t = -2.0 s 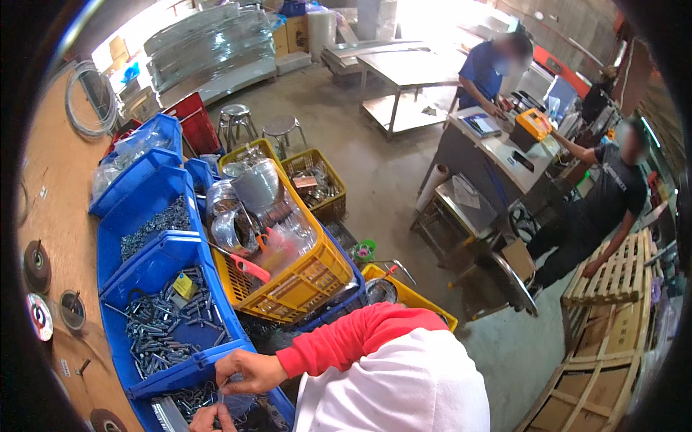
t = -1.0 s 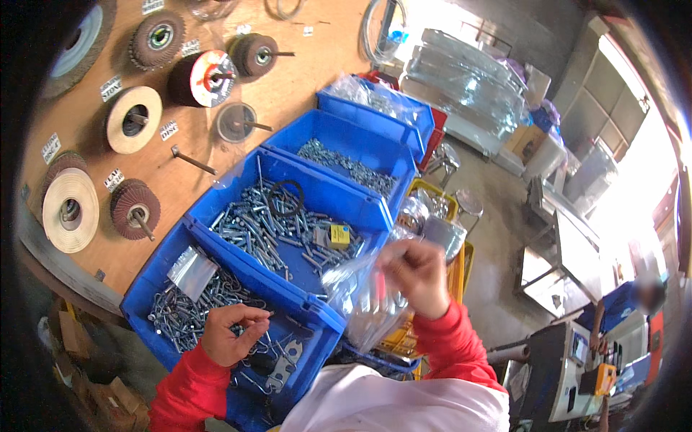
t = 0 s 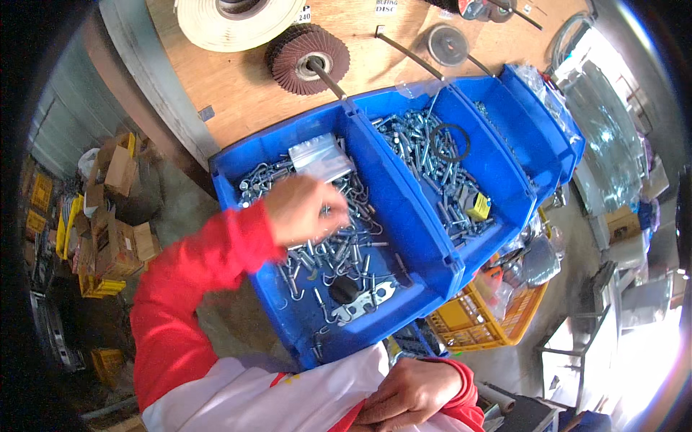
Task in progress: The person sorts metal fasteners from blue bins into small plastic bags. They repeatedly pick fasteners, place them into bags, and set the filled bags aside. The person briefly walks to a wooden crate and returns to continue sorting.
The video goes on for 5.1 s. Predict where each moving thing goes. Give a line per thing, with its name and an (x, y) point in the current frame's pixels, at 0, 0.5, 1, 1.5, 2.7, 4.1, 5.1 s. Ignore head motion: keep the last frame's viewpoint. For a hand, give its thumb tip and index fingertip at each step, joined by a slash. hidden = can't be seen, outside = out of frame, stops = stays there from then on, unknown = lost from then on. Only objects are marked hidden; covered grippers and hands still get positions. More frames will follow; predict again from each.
small clear zip bag: (320, 158) (329, 156) (365, 284) (397, 295) (356, 309) (319, 162) (342, 213)
bunch of metal hook bolts: hidden hidden hidden hidden hidden (350, 228) (374, 247)
left hand: (343, 227)/(335, 216) (311, 176)/(313, 176) (358, 253)/(367, 239) (376, 255)/(365, 268) (352, 309)/(341, 307) (301, 173)/(308, 149) (321, 226)/(327, 204)
right hand: outside (358, 318)/(364, 319) (359, 258)/(375, 233) (409, 286)/(415, 272) (373, 304)/(372, 312) (352, 234)/(349, 223) (376, 252)/(379, 241)

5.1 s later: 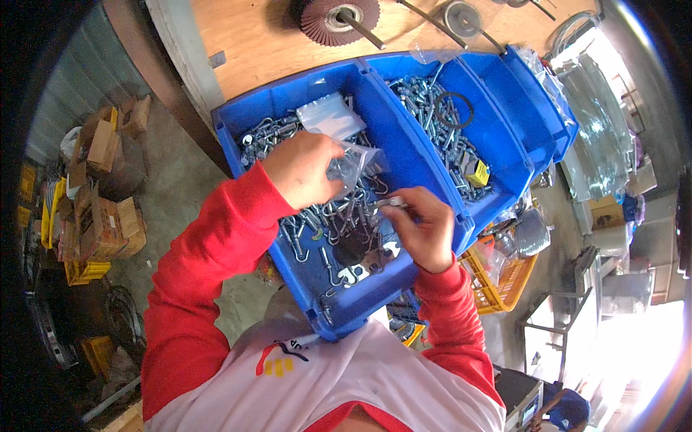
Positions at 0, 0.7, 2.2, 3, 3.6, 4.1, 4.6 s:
small clear zip bag: (357, 167) (369, 180) (378, 214) (379, 197) (380, 195) (348, 201) (327, 212)
bunch of metal hook bolts: (387, 204) (412, 217) hidden hidden hidden hidden hidden
few straight metal bolts: hidden hidden (420, 145) (435, 133) (395, 185) hidden hidden
left hand: (332, 182)/(337, 160) (351, 199)/(359, 181) (377, 220)/(376, 205) (382, 213)/(377, 190) (386, 216)/(380, 187) (346, 219)/(345, 185) (322, 228)/(316, 196)
right hand: (389, 209)/(392, 198) (423, 220)/(426, 206) (425, 155)/(428, 153) (432, 134)/(434, 140) (400, 199)/(393, 177) (533, 136)/(532, 135) (487, 176)/(483, 151)

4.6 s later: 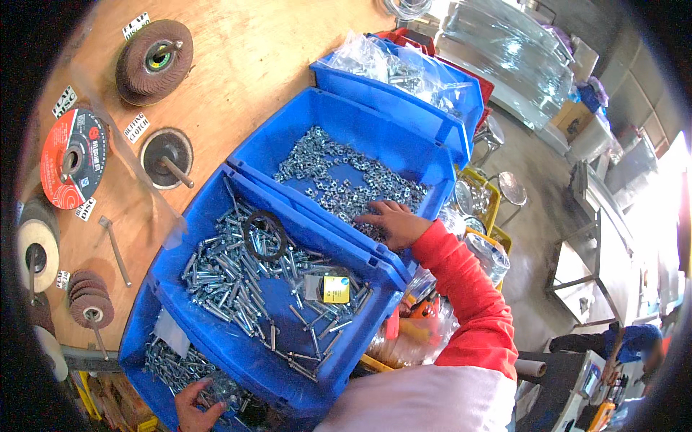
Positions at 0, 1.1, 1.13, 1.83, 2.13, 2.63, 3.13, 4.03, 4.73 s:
small clear zip bag: (221, 392) (224, 390) (224, 389) (218, 390) (220, 389) (223, 381) (230, 378) (220, 390) (232, 391)
handful of small metal nuts: (370, 225) (378, 216) (382, 205) (406, 201) (377, 203) (398, 191) (228, 389) hidden hidden
left hand: (221, 407)/(207, 383) (216, 401)/(205, 382) (216, 401)/(205, 382) (209, 398)/(201, 377) (212, 399)/(202, 378) (222, 395)/(210, 374) (235, 392)/(227, 367) (236, 394)/(226, 364) (236, 414)/(227, 408)
right hand: (380, 246)/(359, 220) (384, 216)/(382, 211) (383, 211)/(382, 207) (412, 179)/(395, 188) (374, 208)/(379, 206) (395, 189)/(391, 198) (217, 398)/(220, 388) (186, 383)/(189, 375) (240, 378)/(240, 374)

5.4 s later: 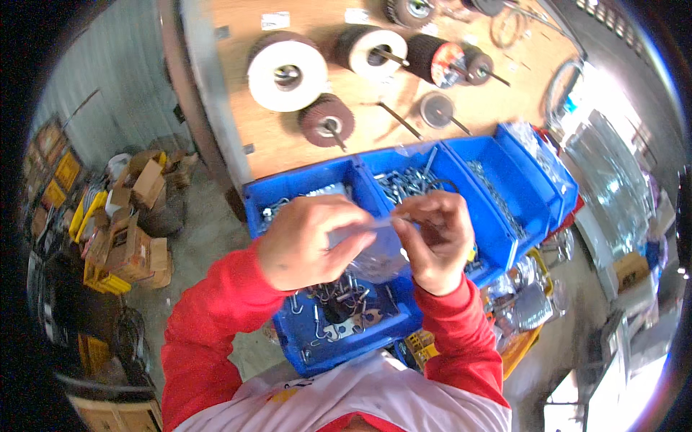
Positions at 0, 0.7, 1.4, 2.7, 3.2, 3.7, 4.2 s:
small clear zip bag: (375, 249) (399, 249) (399, 260) (448, 297) hidden hidden hidden
small clear zip bag: (328, 192) (328, 192) (328, 192) (328, 192) (339, 203) (382, 254) (352, 242)
left hand: (369, 236)/(370, 223) (396, 235)/(392, 234) (402, 236)/(395, 235) (372, 232)/(369, 228) (330, 192)/(324, 195) (361, 238)/(365, 245) (359, 258)/(357, 264)
right hand: (394, 225)/(419, 202) (427, 229)/(427, 227) (428, 227)/(418, 236) (468, 282)/(470, 286) (581, 156)/(584, 152) (395, 242)/(395, 239) (416, 263)/(444, 252)

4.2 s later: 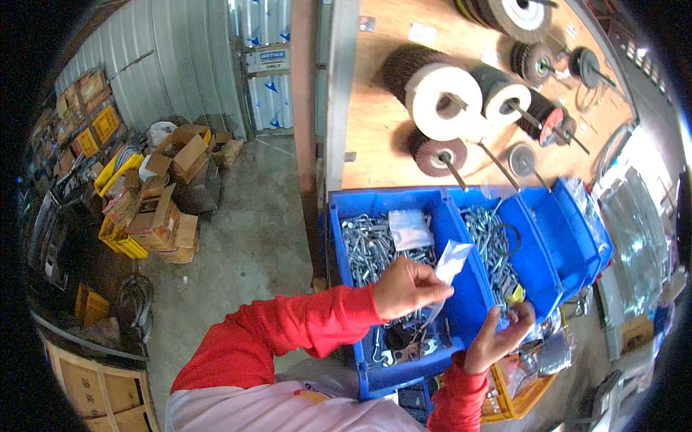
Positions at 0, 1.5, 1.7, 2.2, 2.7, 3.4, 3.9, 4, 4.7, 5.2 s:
small clear zip bag: (444, 276) (471, 275) (454, 271) (424, 253) (420, 255) (441, 247) (434, 270) (444, 280) (457, 277) (454, 274)
bunch of metal hook bolts: hidden hidden hidden (397, 303) (406, 295) (439, 283) (435, 303) (472, 301) (473, 302) (476, 293)
left hand: (449, 294)/(442, 298) (458, 269)/(466, 249) (433, 263)/(452, 253) (411, 259)/(417, 244) (411, 262)/(412, 247) (435, 240)/(439, 230) (428, 267)/(428, 256) (434, 275)/(444, 267) (443, 281)/(450, 271) (447, 283)/(452, 271)
right hand: (497, 305)/(521, 297) (460, 297)/(469, 273) (458, 283)/(463, 266) (400, 323)/(395, 313) (408, 308)/(404, 302) (432, 288)/(432, 279) (431, 309)/(437, 302) (467, 305)/(467, 301) (488, 292)/(479, 292) (492, 284)/(483, 278)

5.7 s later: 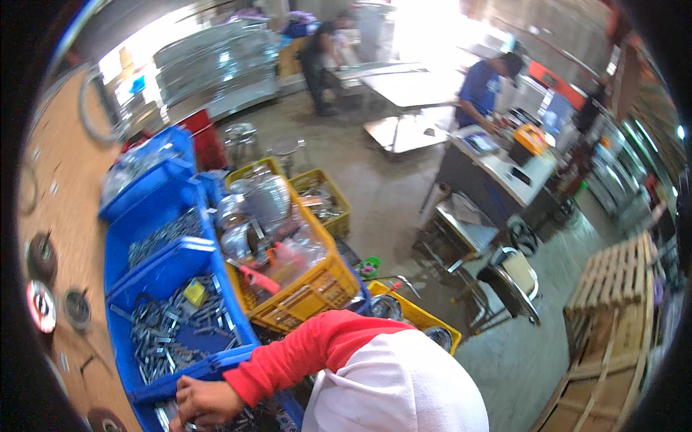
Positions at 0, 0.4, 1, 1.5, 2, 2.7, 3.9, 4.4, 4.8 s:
small clear zip bag: hidden hidden hidden hidden hidden (228, 401) hidden (239, 421) (239, 420)
left hand: (198, 415)/(190, 410) (214, 392)/(207, 388) (233, 386)/(230, 380) (227, 397)/(226, 390) (244, 405)/(239, 394) (231, 401)/(224, 392) (259, 425)/(244, 410) (251, 424)/(240, 411) (250, 422)/(237, 409)
right hand: (203, 427)/(193, 424) (201, 405)/(193, 395) (216, 398)/(210, 389) (217, 399)/(213, 389) (231, 412)/(225, 406) (213, 381)/(211, 380) (245, 419)/(243, 414) (237, 409)/(236, 403) (234, 408)/(234, 403)

